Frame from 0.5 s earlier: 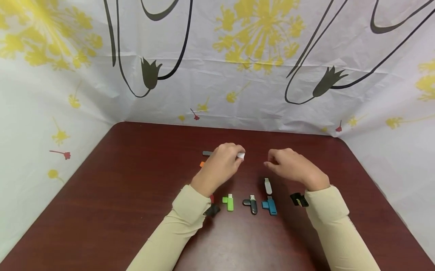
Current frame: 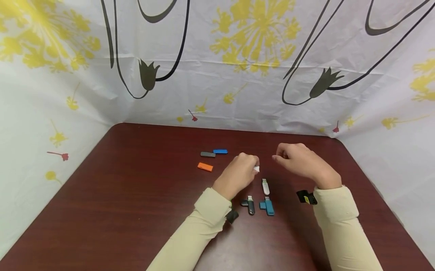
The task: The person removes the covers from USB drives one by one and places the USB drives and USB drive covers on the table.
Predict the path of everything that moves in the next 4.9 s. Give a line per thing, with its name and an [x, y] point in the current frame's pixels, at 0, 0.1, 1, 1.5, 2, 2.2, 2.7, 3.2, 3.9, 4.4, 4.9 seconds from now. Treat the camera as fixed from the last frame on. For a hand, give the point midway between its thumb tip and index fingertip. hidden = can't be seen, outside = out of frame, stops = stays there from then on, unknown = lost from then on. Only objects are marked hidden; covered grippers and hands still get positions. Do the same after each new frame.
white USB drive cover: [257, 169] [259, 171] hidden hidden [258, 184] stops
orange USB drive: [207, 167] [207, 167] [207, 167] [207, 167] [207, 167] [207, 167] [209, 167] [212, 167] [224, 159] [244, 155] [246, 153]
orange USB drive cover: [200, 165] [200, 165] [200, 165] [200, 165] [200, 165] [200, 165] hidden hidden hidden [245, 149] [240, 150]
left hand: [262, 171] [263, 174] [263, 181] [263, 181] [250, 169] [241, 162] [218, 166] [215, 169] [228, 161] [249, 153] [242, 152]
right hand: [279, 160] [279, 160] [279, 160] [278, 161] [277, 162] [277, 163] [275, 164] [274, 165] [266, 167] [246, 160] [250, 157]

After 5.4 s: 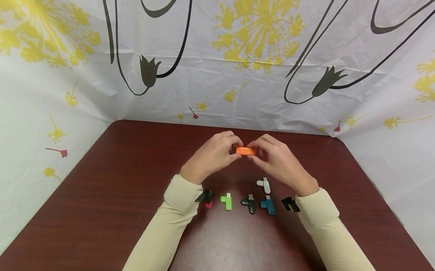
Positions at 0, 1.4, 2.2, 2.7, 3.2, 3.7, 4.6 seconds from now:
orange USB drive: [248, 151] [273, 138] [253, 157] [249, 169] [246, 181] stops
orange USB drive cover: [239, 151] [215, 138] [228, 145] [230, 146] [231, 148] [238, 158] [243, 181]
left hand: [245, 153] [224, 141] [233, 147] [236, 148] [238, 150] [245, 159] [244, 180]
right hand: [253, 154] [275, 140] [259, 160] [252, 178] [249, 183] [250, 183] [265, 166]

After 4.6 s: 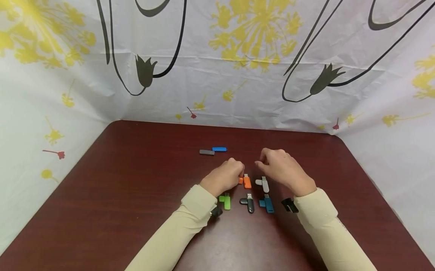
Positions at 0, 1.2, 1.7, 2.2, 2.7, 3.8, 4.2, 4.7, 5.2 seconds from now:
blue USB drive: [221, 149] [221, 149] [221, 149] [221, 149] [221, 149] [226, 148] [233, 145] [248, 145] [243, 156]
blue USB drive cover: [214, 149] [214, 149] [214, 149] [214, 149] hidden [220, 149] [227, 146] [241, 146] [236, 155]
left hand: [242, 179] [243, 170] [227, 153] [218, 148] [221, 147] [224, 150] [230, 147] [244, 146] [239, 155]
right hand: [263, 165] [264, 163] [266, 163] [266, 163] [265, 163] [266, 161] [262, 151] [253, 148] [247, 157]

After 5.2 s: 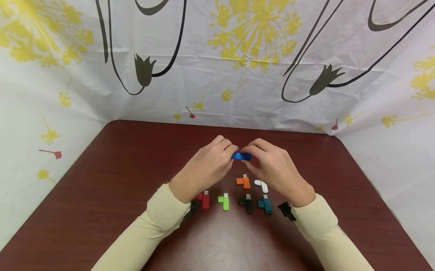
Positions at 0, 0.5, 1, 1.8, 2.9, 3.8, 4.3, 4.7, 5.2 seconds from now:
blue USB drive: [244, 157] [244, 153] [245, 153] [255, 144] hidden hidden [225, 184] stops
blue USB drive cover: [236, 156] [235, 153] [235, 152] [218, 138] [220, 139] [222, 142] [222, 146] [219, 157] [221, 174]
left hand: [239, 155] [240, 154] [240, 155] [224, 140] [226, 141] [228, 144] [228, 149] [223, 162] [222, 176]
right hand: [247, 158] [248, 155] [248, 155] [259, 146] [229, 176] [228, 184] [229, 177] [245, 157] [261, 144]

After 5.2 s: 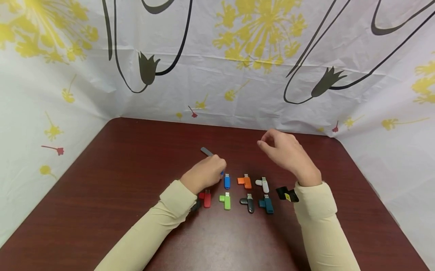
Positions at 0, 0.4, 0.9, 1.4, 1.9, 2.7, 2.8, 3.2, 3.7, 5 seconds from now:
gray USB drive: [208, 153] [208, 153] [208, 153] hidden hidden hidden hidden [210, 157] [215, 153] [239, 144]
gray USB drive cover: [203, 149] [203, 149] [203, 149] hidden hidden hidden hidden hidden hidden [230, 143]
left hand: [224, 176] [225, 180] [225, 181] [216, 159] [216, 155] [214, 156] [213, 156] [213, 158] [218, 156] [236, 144]
right hand: [263, 144] [266, 144] [265, 144] [266, 143] [263, 145] [263, 146] [263, 147] [262, 147] [260, 148] [241, 146]

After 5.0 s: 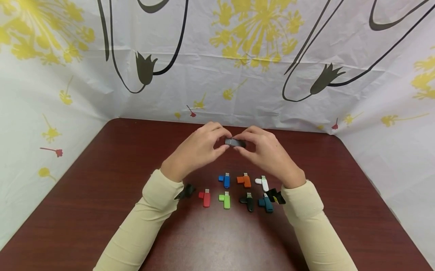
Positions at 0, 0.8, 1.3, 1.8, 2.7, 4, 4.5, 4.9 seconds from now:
gray USB drive: [237, 143] [236, 143] [236, 142] [236, 142] [256, 132] hidden hidden hidden
gray USB drive cover: [228, 142] [226, 142] [226, 142] [226, 141] [197, 122] [198, 124] [197, 124] [198, 128]
left hand: [234, 143] [232, 144] [232, 143] [232, 143] [203, 126] [204, 127] [204, 128] [205, 131]
right hand: [239, 145] [238, 145] [239, 144] [239, 144] [259, 134] [209, 172] [210, 182] [212, 181]

